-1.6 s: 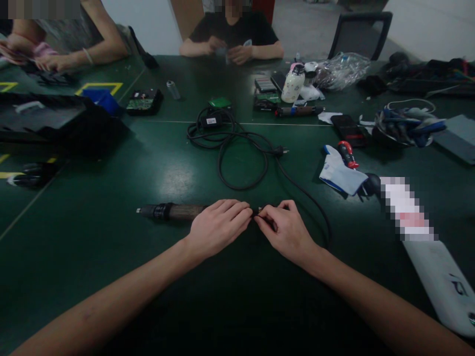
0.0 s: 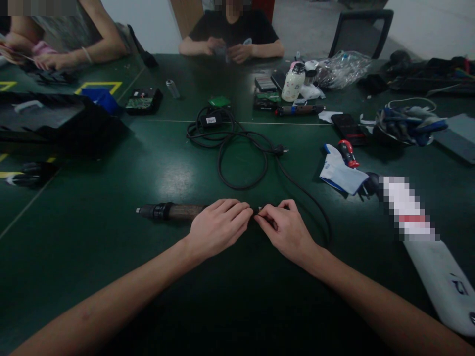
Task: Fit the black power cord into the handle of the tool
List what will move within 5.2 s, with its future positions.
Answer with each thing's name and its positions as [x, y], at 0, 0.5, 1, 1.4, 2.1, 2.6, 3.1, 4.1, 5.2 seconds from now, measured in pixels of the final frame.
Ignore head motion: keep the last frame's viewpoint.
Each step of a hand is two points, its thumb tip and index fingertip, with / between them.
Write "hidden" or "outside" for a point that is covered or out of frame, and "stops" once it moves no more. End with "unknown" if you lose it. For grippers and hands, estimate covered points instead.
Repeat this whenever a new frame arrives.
electric screwdriver with brown grip: [194, 212] [194, 212] [194, 212] [194, 212] [170, 201] [94, 196] [60, 205] [110, 189] [195, 202]
black power cord with adapter: [266, 158] [266, 158] [266, 158] [266, 158] [267, 159] [251, 171] [224, 166] [261, 163] [265, 160]
left hand: [248, 220]/[252, 212] [248, 220]/[250, 212] [248, 219]/[251, 210] [247, 221]/[254, 213] [229, 194]/[228, 190] [154, 158]/[146, 156] [118, 159]/[103, 158] [193, 176]/[180, 166] [234, 227]/[239, 213]
right hand: [258, 217]/[260, 221] [258, 217]/[260, 222] [258, 217]/[260, 221] [259, 220]/[255, 221] [274, 219]/[265, 211] [278, 212]/[269, 197] [276, 212]/[267, 198] [275, 213]/[263, 202] [309, 191]/[306, 187]

